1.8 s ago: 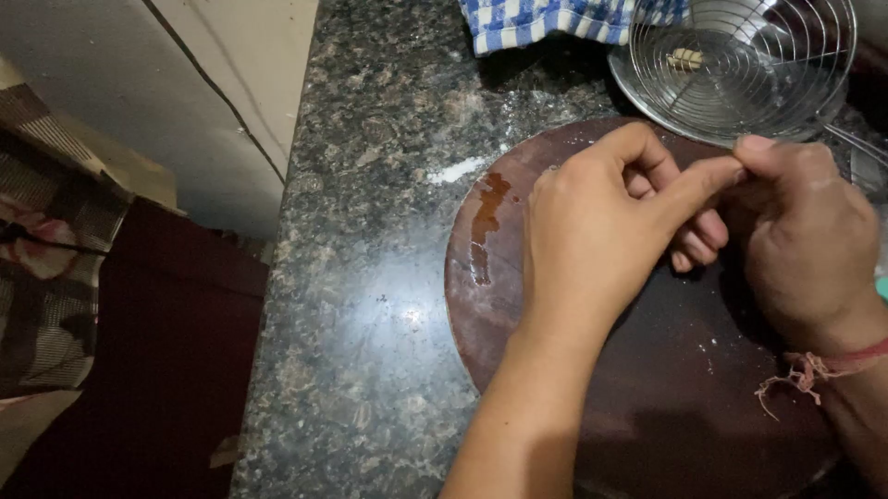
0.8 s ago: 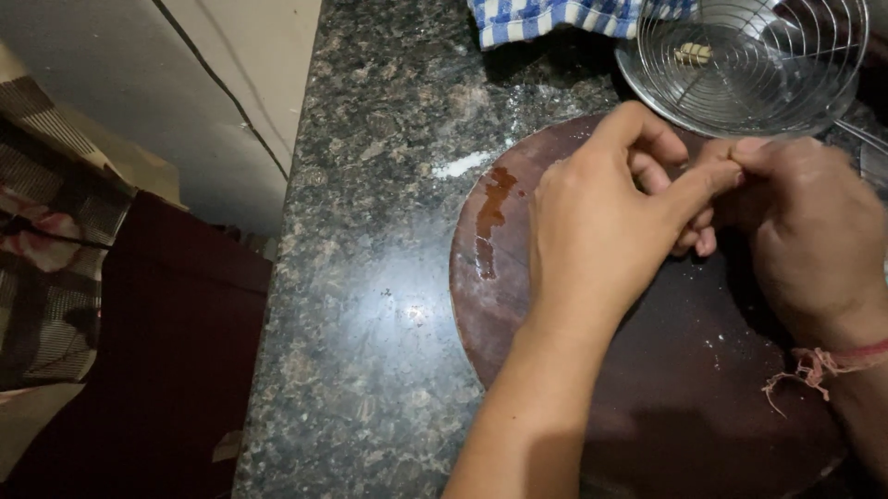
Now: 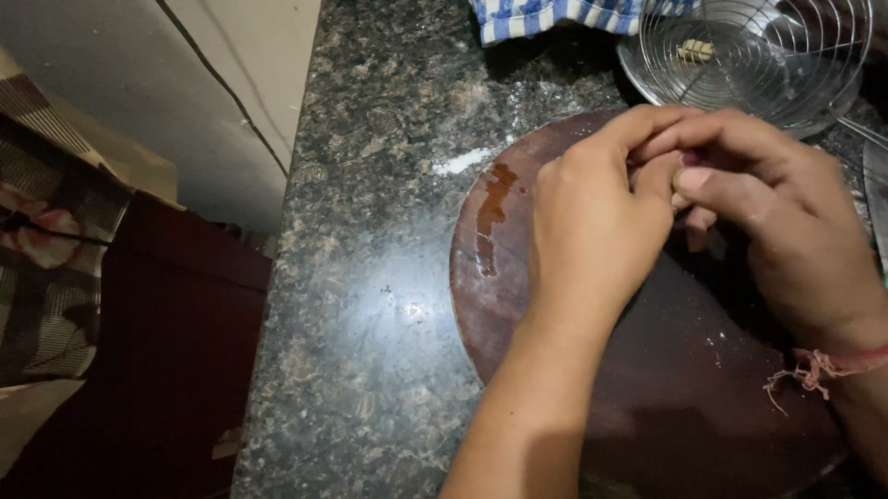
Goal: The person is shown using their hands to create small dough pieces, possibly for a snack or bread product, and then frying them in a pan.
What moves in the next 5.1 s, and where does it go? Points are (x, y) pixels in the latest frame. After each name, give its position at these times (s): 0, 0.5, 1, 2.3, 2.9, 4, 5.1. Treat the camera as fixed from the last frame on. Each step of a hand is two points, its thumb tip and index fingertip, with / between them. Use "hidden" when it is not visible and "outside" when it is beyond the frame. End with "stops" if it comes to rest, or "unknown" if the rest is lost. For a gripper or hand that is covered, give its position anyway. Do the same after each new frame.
left hand: (673, 155)/(686, 113) (688, 166)/(685, 133) (701, 172)/(684, 137) (722, 198)/(703, 152) (716, 189)/(723, 136) (713, 195)/(719, 143) (712, 207)/(715, 149)
right hand: (698, 175)/(659, 152) (690, 167)/(653, 166) (697, 164)/(660, 181) (710, 161)/(679, 212) (715, 162)/(677, 196) (719, 145)/(662, 183) (729, 132)/(664, 182)

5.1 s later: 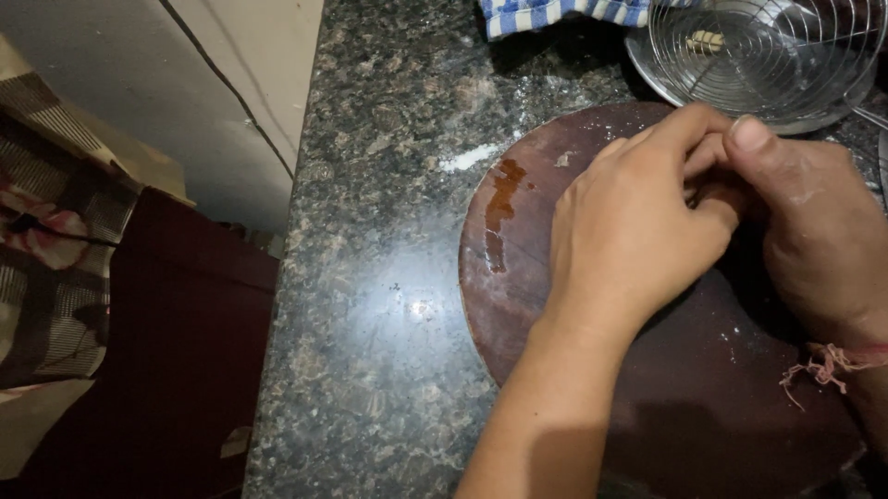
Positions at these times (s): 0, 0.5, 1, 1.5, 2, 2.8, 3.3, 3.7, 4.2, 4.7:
left hand: (724, 201)/(728, 141) (708, 194)/(730, 134) (699, 194)/(728, 128) (694, 195)/(726, 133) (722, 197)/(730, 139) (709, 179)/(729, 124) (722, 175)/(731, 130) (725, 180)/(731, 125) (720, 179)/(728, 133) (740, 196)/(727, 144)
right hand: (743, 124)/(673, 176) (754, 120)/(671, 179) (752, 122)/(673, 181) (754, 122)/(674, 182) (748, 122)/(673, 176) (750, 124)/(678, 182) (750, 128)/(676, 187) (746, 126)/(681, 181) (744, 130)/(677, 189) (748, 131)/(685, 203)

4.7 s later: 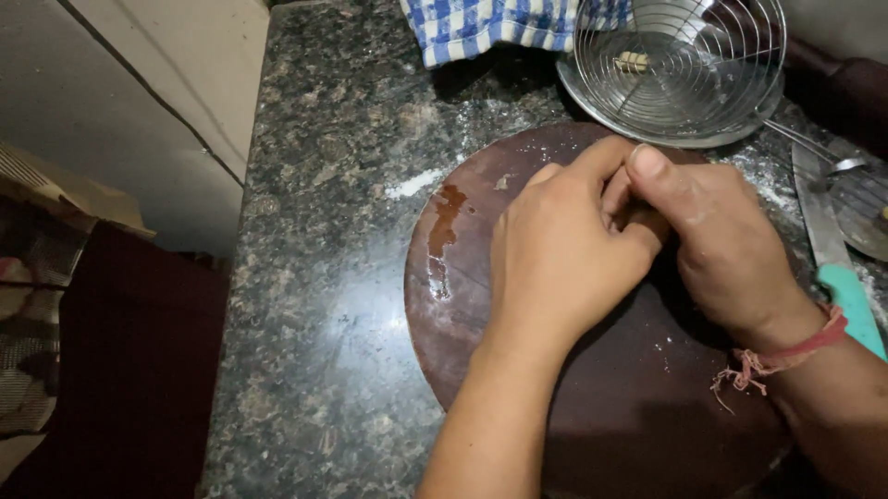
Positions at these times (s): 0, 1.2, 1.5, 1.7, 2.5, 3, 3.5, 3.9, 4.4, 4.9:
left hand: (652, 217)/(637, 168) (640, 219)/(625, 161) (640, 215)/(626, 153) (631, 220)/(629, 159) (629, 208)/(631, 188) (631, 204)/(662, 162) (648, 210)/(718, 161) (658, 208)/(712, 164) (670, 210)/(727, 193) (660, 205)/(719, 183)
right hand: (649, 158)/(609, 224) (641, 162)/(612, 221) (642, 160)/(613, 220) (640, 163)/(603, 217) (626, 166)/(617, 240) (635, 169)/(609, 226) (633, 178)/(599, 239) (632, 194)/(612, 251) (639, 200)/(598, 217) (636, 196)/(609, 240)

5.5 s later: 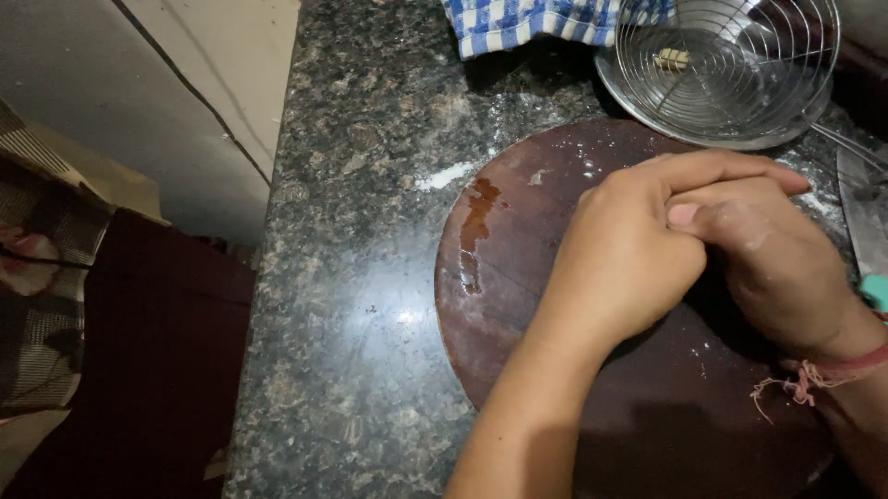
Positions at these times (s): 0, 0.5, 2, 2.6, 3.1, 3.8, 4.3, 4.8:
right hand: (706, 217)/(666, 223) (709, 218)/(678, 211) (698, 201)/(653, 218) (700, 201)/(656, 224) (708, 211)/(667, 210) (695, 221)/(662, 220) (705, 209)/(665, 211) (690, 236)/(671, 209)

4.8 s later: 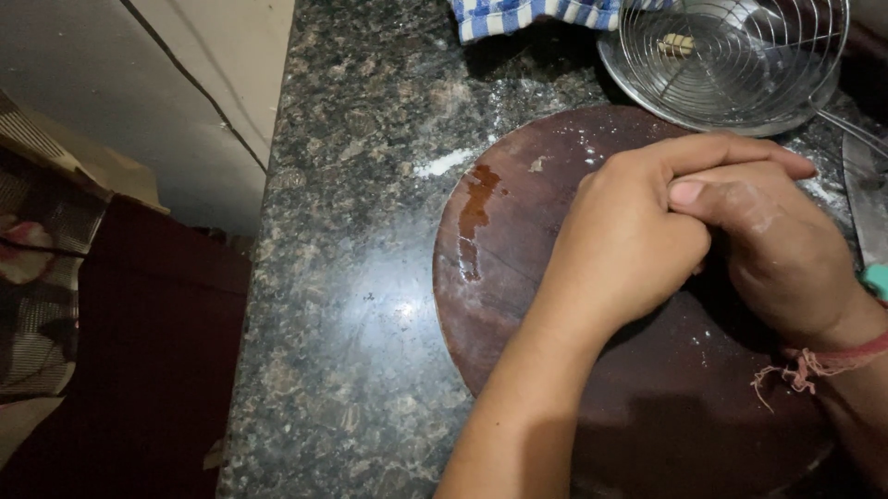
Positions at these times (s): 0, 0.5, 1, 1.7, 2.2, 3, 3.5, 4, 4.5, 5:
right hand: (690, 226)/(671, 200) (691, 223)/(673, 200) (693, 227)/(673, 204) (697, 221)/(672, 201) (694, 222)/(674, 199) (692, 221)/(677, 200) (702, 196)/(662, 221) (692, 223)/(680, 196) (689, 223)/(672, 199) (689, 221)/(673, 199)

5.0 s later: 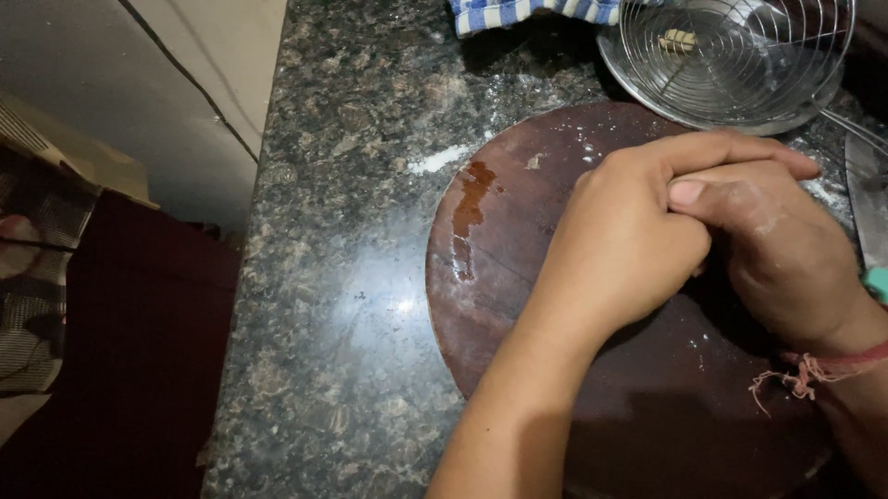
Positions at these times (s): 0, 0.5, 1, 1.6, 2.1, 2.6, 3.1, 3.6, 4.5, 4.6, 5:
left hand: (707, 208)/(791, 173) (713, 205)/(793, 173) (723, 196)/(796, 171) (736, 193)/(802, 166) (726, 193)/(799, 164) (697, 214)/(789, 161) (702, 210)/(793, 161) (704, 217)/(803, 152) (723, 193)/(792, 157) stops
right hand: (688, 221)/(672, 199) (689, 222)/(677, 197) (706, 196)/(665, 207) (698, 187)/(652, 208) (701, 190)/(658, 198) (692, 209)/(671, 185) (709, 154)/(644, 196) (695, 157)/(650, 221) (691, 163)/(670, 240) (690, 164)/(662, 233) (702, 171)/(689, 244)

